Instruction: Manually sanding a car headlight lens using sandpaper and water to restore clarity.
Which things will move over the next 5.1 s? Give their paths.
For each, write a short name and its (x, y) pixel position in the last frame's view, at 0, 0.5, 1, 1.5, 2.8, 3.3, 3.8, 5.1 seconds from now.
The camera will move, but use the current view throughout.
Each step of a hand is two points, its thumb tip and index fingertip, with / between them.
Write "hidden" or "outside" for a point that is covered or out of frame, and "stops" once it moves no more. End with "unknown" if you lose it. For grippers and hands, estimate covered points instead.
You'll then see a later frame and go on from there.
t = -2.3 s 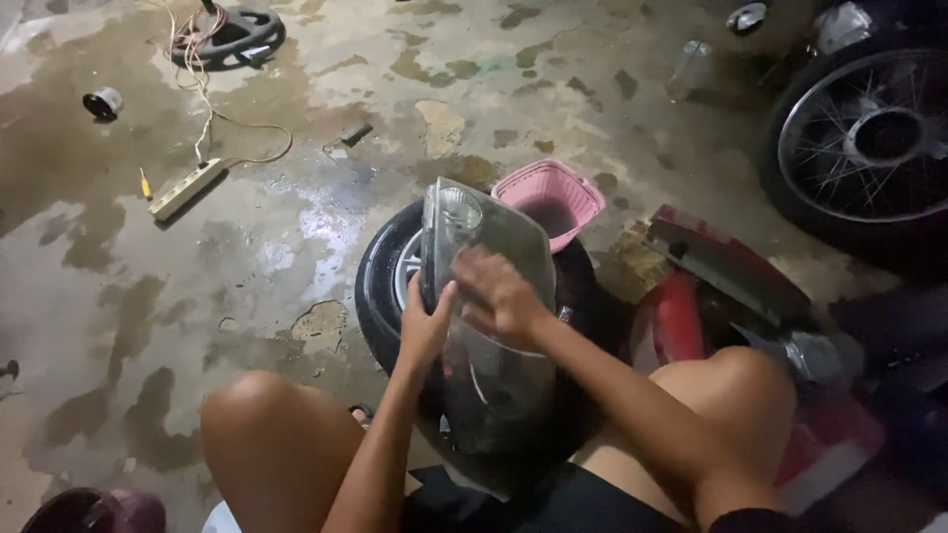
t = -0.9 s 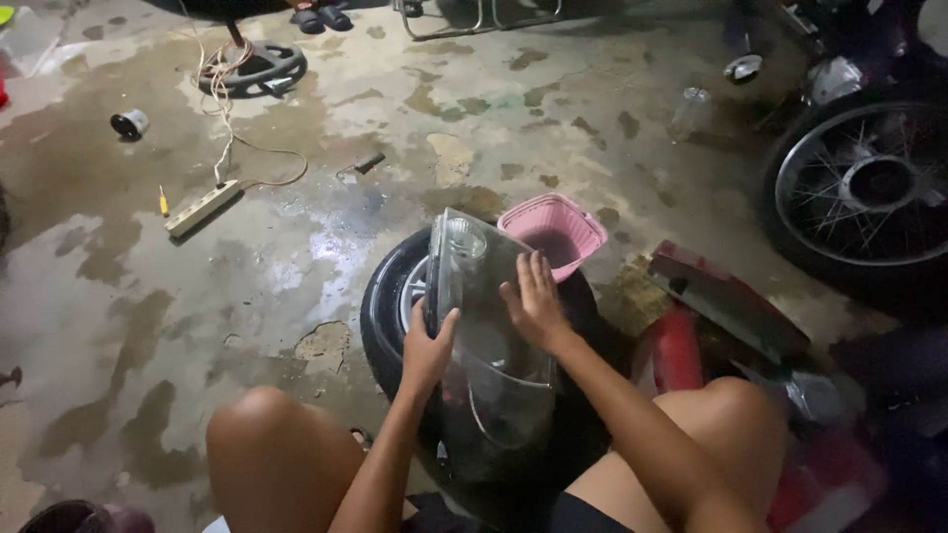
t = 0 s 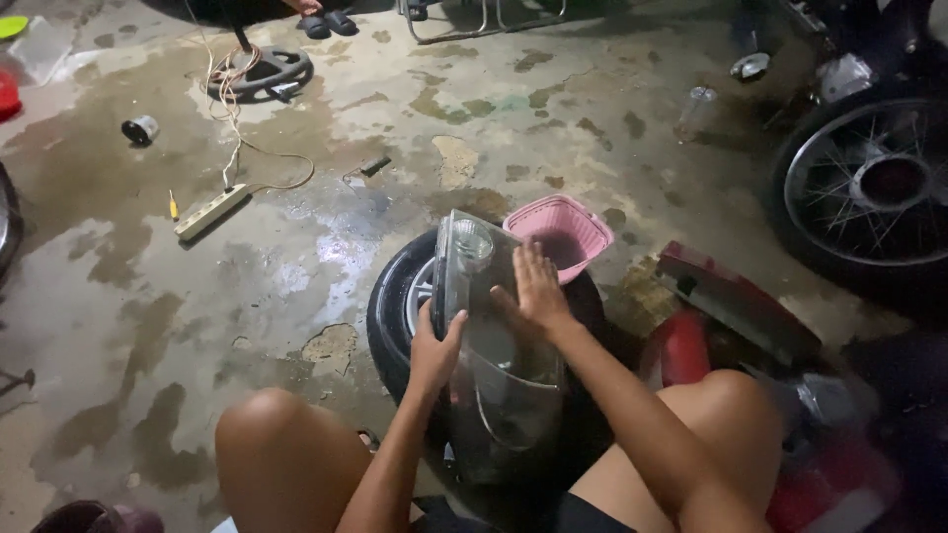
left hand: (465, 308)/(432, 297) (466, 308)/(431, 294) (466, 310)/(431, 296) (468, 310)/(430, 298) (464, 308)/(430, 297) (464, 310)/(429, 291) (469, 315)/(431, 293) (434, 295)/(422, 295)
right hand: (488, 293)/(515, 246) (508, 278)/(527, 238) (517, 271)/(520, 242) (563, 256)/(545, 240) (517, 272)/(506, 251) (547, 257)/(553, 244) (490, 265)/(495, 237) (462, 367)/(468, 308)

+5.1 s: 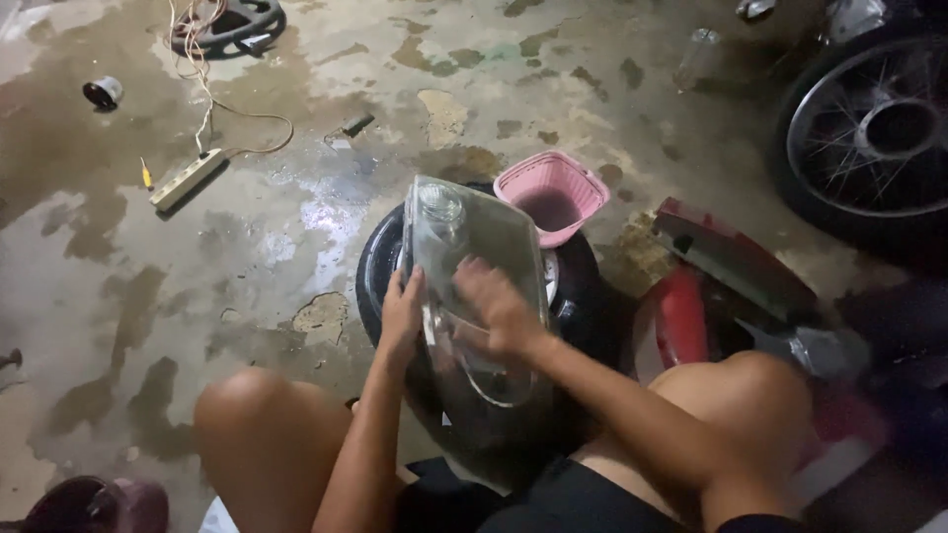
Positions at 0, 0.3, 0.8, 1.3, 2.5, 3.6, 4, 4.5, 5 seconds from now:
left hand: (418, 264)/(407, 264) (419, 262)/(401, 265) (431, 270)/(421, 263) (414, 256)/(423, 254) (401, 255)/(421, 243) (382, 264)/(422, 249) (407, 264)/(426, 258) (431, 284)/(412, 274) (432, 283)/(411, 277)
right hand: (450, 336)/(455, 276) (429, 385)/(421, 315) (433, 365)/(448, 324) (448, 293)/(462, 235) (423, 330)/(410, 263) (483, 298)/(506, 253) (516, 290)/(540, 263) (463, 371)/(482, 311) (456, 396)/(456, 329)

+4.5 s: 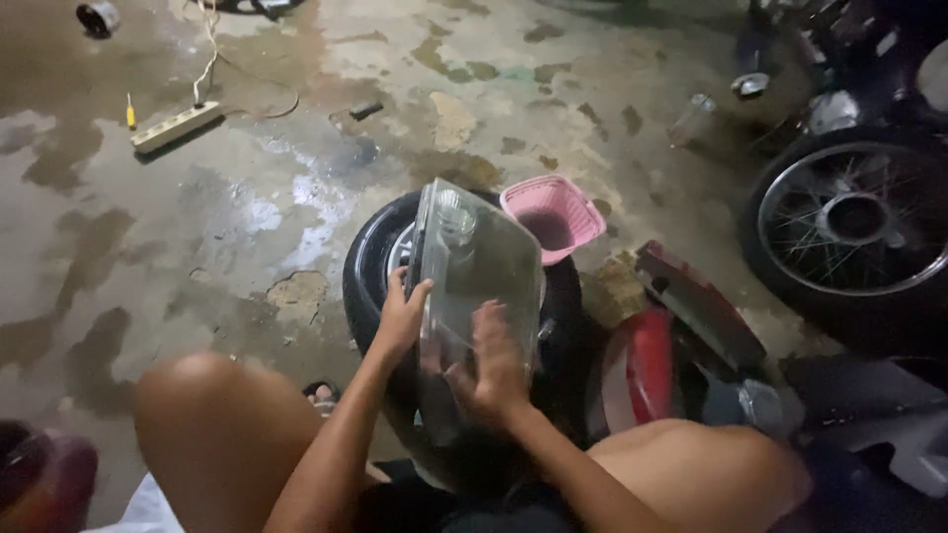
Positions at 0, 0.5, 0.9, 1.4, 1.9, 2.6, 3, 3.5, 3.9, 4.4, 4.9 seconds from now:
small piece of sandpaper: hidden hidden hidden hidden hidden (485, 271) (501, 267) (504, 261) (503, 264) (495, 263) (527, 273)
left hand: (428, 278)/(407, 265) (431, 276)/(407, 267) (465, 328)/(409, 259) (446, 343)/(413, 267) (450, 341)/(413, 267) (462, 341)/(417, 263) (464, 341)/(416, 263) (464, 337)/(414, 262) (463, 341)/(413, 268) (459, 338)/(411, 265) (464, 344)/(415, 269)
right hand: (446, 369)/(473, 313) (433, 394)/(445, 326) (431, 355)/(457, 292) (397, 377)/(404, 304) (414, 377)/(416, 306) (485, 299)/(472, 275) (508, 292)/(494, 278) (494, 295)/(495, 268) (502, 311)/(495, 272) (502, 314)/(483, 267) (516, 316)/(518, 276)

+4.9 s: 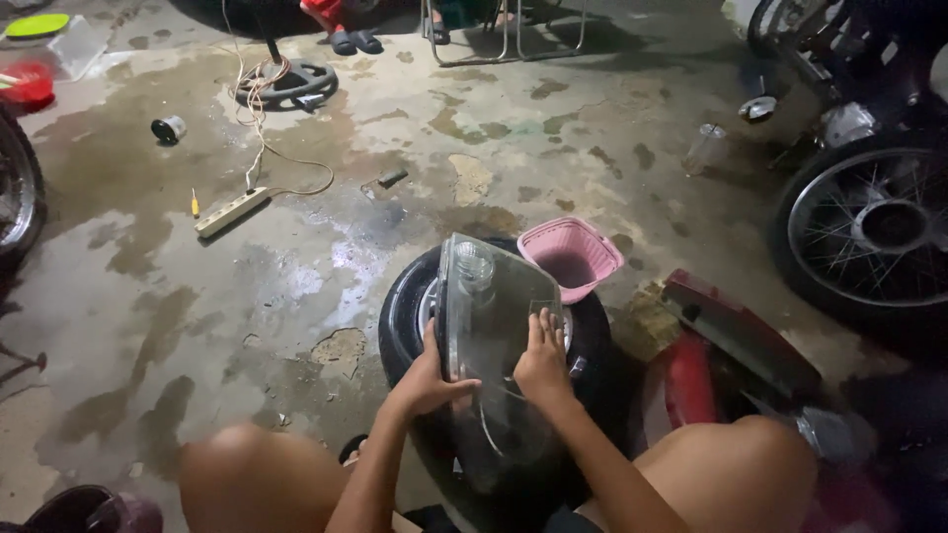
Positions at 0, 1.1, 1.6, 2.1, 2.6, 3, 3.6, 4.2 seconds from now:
clear car headlight: (501, 360) (501, 360) (500, 359) (498, 359) (489, 352) (491, 341) (487, 347) (492, 352)
small piece of sandpaper: (542, 311) (478, 351) (490, 334) (536, 302) (549, 285) (557, 274) (567, 260) (524, 261)
left hand: (481, 385)/(431, 316) (468, 398)/(429, 316) (480, 392)/(431, 312) (475, 343)/(429, 318) (465, 328)/(417, 319) (461, 345)/(421, 325) (456, 342)/(416, 323) (475, 336)/(429, 313)
right hand: (535, 355)/(533, 315) (446, 421)/(465, 361) (460, 394)/(475, 342) (533, 329)/(526, 306) (572, 262)/(564, 251) (556, 275)/(555, 262) (574, 268)/(570, 252) (531, 271)/(515, 259)

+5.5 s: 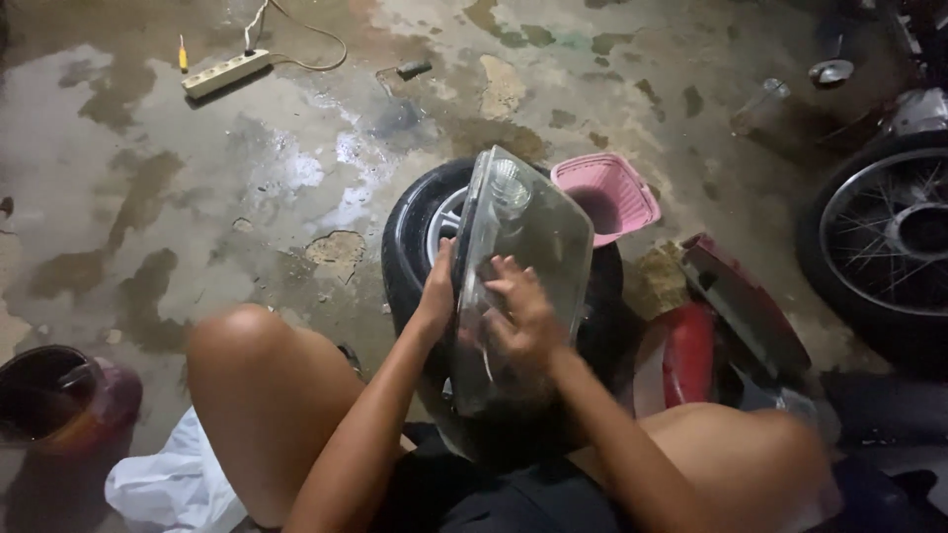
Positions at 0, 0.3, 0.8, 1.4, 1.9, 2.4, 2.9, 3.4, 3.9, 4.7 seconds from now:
clear car headlight: (518, 284) (522, 284) (524, 287) (521, 291) (520, 297) (524, 300) (521, 295) (520, 304) (529, 302) (521, 287)
small piece of sandpaper: hidden (525, 256) (519, 255) (506, 254) hidden hidden hidden hidden hidden hidden
left hand: (447, 229)/(468, 228) (455, 229)/(466, 228) (462, 234)/(469, 228) (463, 238)/(465, 227) (465, 243)/(465, 230) (475, 243)/(471, 233) (467, 238)/(468, 227) (438, 250)/(479, 242) (454, 229)/(477, 237) (436, 225)/(464, 237)
right hand: (485, 314)/(484, 283) (539, 288)/(514, 266) (533, 270)/(518, 271) (501, 264)/(503, 260) (500, 276)/(498, 255) (518, 267)/(524, 236) (482, 295)/(519, 234) (447, 340)/(465, 274) (486, 305)/(508, 249) (471, 303)/(497, 247)

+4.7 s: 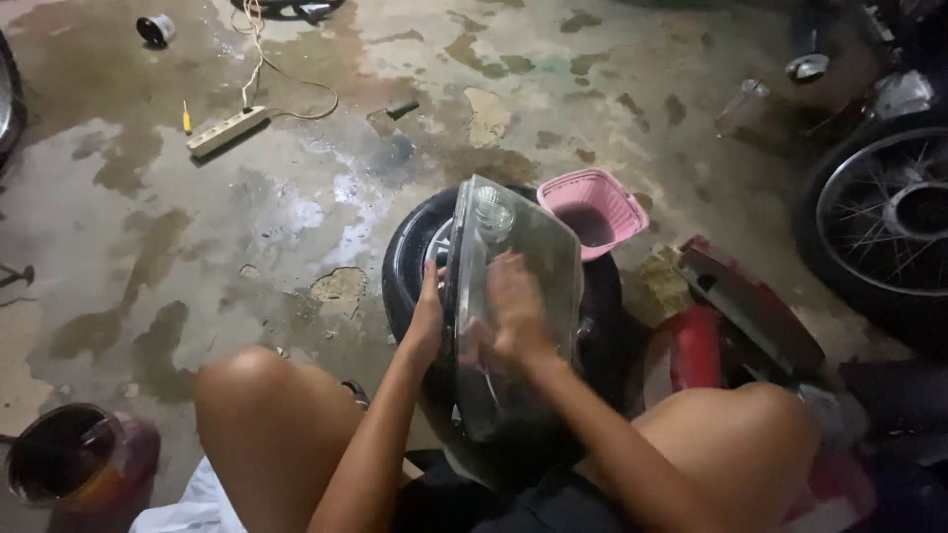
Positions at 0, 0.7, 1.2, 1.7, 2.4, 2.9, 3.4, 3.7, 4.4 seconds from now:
left hand: (427, 254)/(456, 262) (424, 248)/(456, 259) (426, 246)/(455, 258) (431, 256)/(451, 263) (445, 244)/(450, 253) (432, 247)/(458, 253) (440, 259)/(452, 267) stops
right hand: (468, 325)/(489, 270) (484, 269)/(495, 228) (473, 316)/(484, 248) (455, 339)/(462, 275) (521, 269)/(541, 237) (503, 288)/(507, 242) (463, 348)/(464, 293) (528, 268)/(563, 251) (464, 314)/(492, 259)

